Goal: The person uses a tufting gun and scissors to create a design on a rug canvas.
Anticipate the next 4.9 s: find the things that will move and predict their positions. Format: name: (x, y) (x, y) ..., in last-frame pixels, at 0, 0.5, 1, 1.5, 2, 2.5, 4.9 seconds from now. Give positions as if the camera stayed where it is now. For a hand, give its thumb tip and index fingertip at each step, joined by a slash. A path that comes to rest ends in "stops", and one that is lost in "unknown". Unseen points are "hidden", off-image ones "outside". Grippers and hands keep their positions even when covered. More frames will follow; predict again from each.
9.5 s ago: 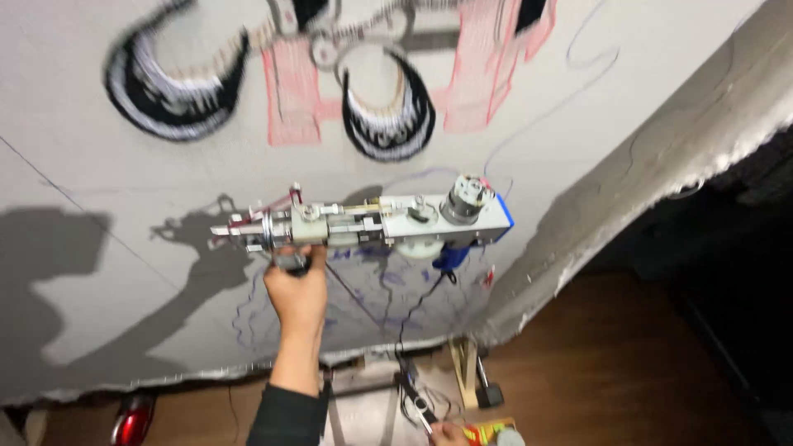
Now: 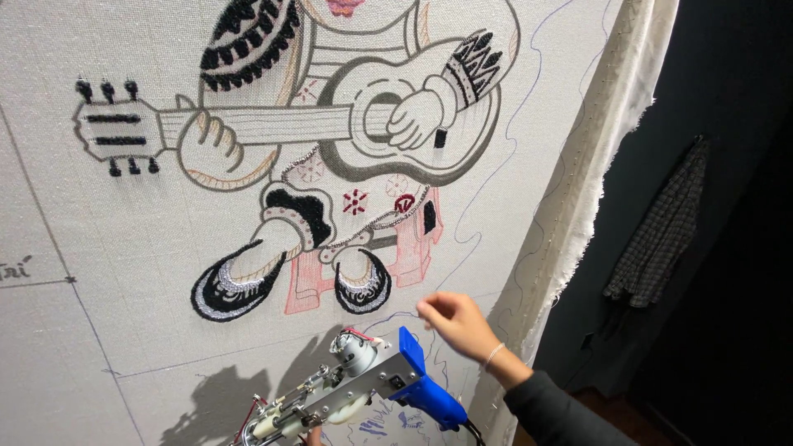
right hand: (420, 308)/(420, 313) (394, 215)/(398, 212) (387, 210)/(395, 210) (389, 207)/(398, 207) (394, 214)/(404, 214) (402, 223)/(408, 221) (399, 218)/(405, 212)

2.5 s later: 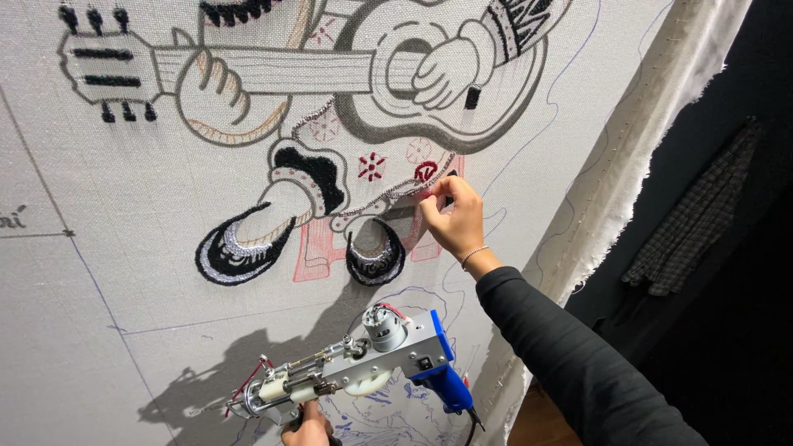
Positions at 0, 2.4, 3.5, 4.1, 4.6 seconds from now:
right hand: (429, 195)/(435, 193) (426, 189)/(433, 183) (429, 187)/(435, 177) (415, 175)/(426, 175) (435, 203)/(438, 198)

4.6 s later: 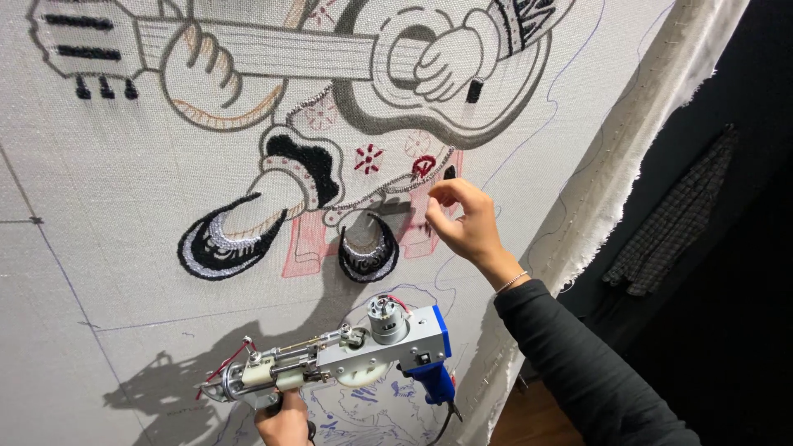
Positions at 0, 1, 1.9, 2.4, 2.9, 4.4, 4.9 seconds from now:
silver tufting gun with blue handle: (347, 357) (346, 350) (347, 343) (351, 339) stops
left hand: (293, 379)/(294, 387) (294, 356)/(296, 367) (290, 352)/(297, 367) (294, 356)/(304, 369) (299, 355)/(306, 366) (294, 358)/(299, 368) unknown
right hand: (432, 198)/(435, 193) (434, 187)/(444, 181) (411, 158)/(420, 160) (428, 175)/(435, 171) (428, 174)/(436, 174) (415, 168)/(423, 168) (425, 175)/(438, 180)

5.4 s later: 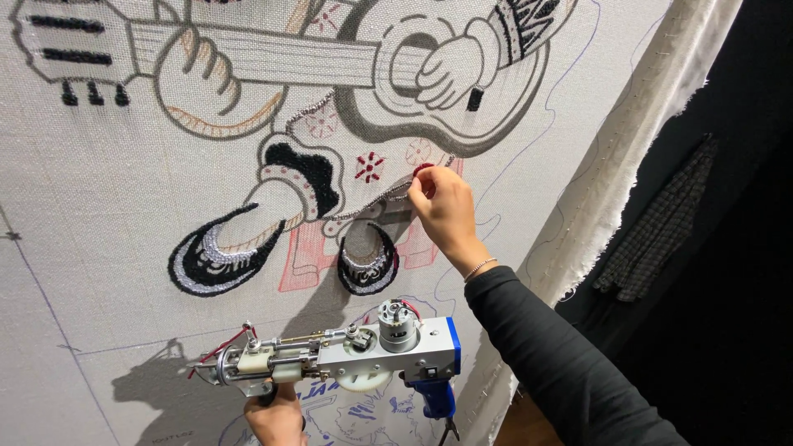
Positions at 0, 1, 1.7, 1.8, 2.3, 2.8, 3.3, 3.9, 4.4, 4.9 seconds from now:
silver tufting gun with blue handle: (348, 354) (347, 347) (350, 337) (352, 338) (370, 325) (359, 318) (346, 303) (358, 288) (350, 282) (345, 283)
left hand: (285, 393)/(291, 405) (286, 364)/(288, 370) (287, 367)/(286, 364) (289, 367)/(288, 365) (305, 348)/(299, 352) (292, 342)/(293, 344) (287, 332)/(289, 353) (305, 324)/(306, 337) (301, 321)/(304, 344) (300, 321)/(301, 345)
right hand: (414, 182)/(419, 181) (404, 168)/(406, 172) (417, 198)/(428, 192) (418, 191)/(428, 178) (418, 179)/(413, 170) (420, 196)/(419, 182) (419, 186)/(413, 175) (429, 186)/(431, 176) (417, 174)/(416, 162) (432, 189)/(432, 180)

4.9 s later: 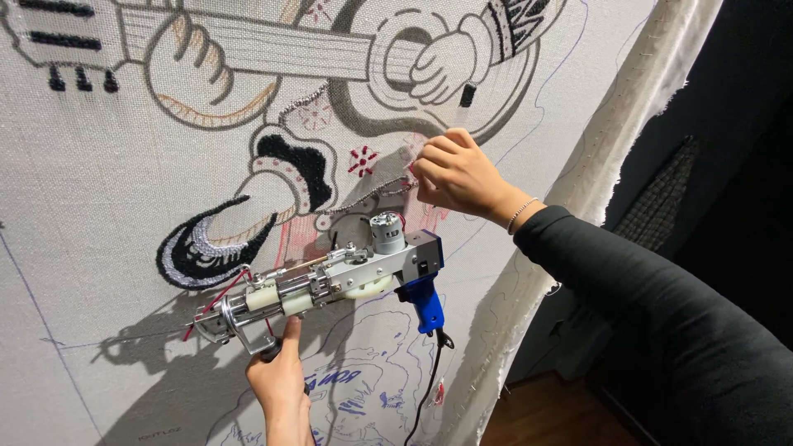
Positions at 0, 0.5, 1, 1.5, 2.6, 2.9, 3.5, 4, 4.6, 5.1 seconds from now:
right hand: (422, 183)/(422, 174) (412, 173)/(404, 161) (413, 170)/(417, 161) (410, 172)/(404, 161) (410, 172)/(407, 160) (409, 167)/(408, 156) (426, 184)/(428, 172) (410, 171)/(409, 161) (425, 186)/(424, 179) (418, 176)/(413, 164)

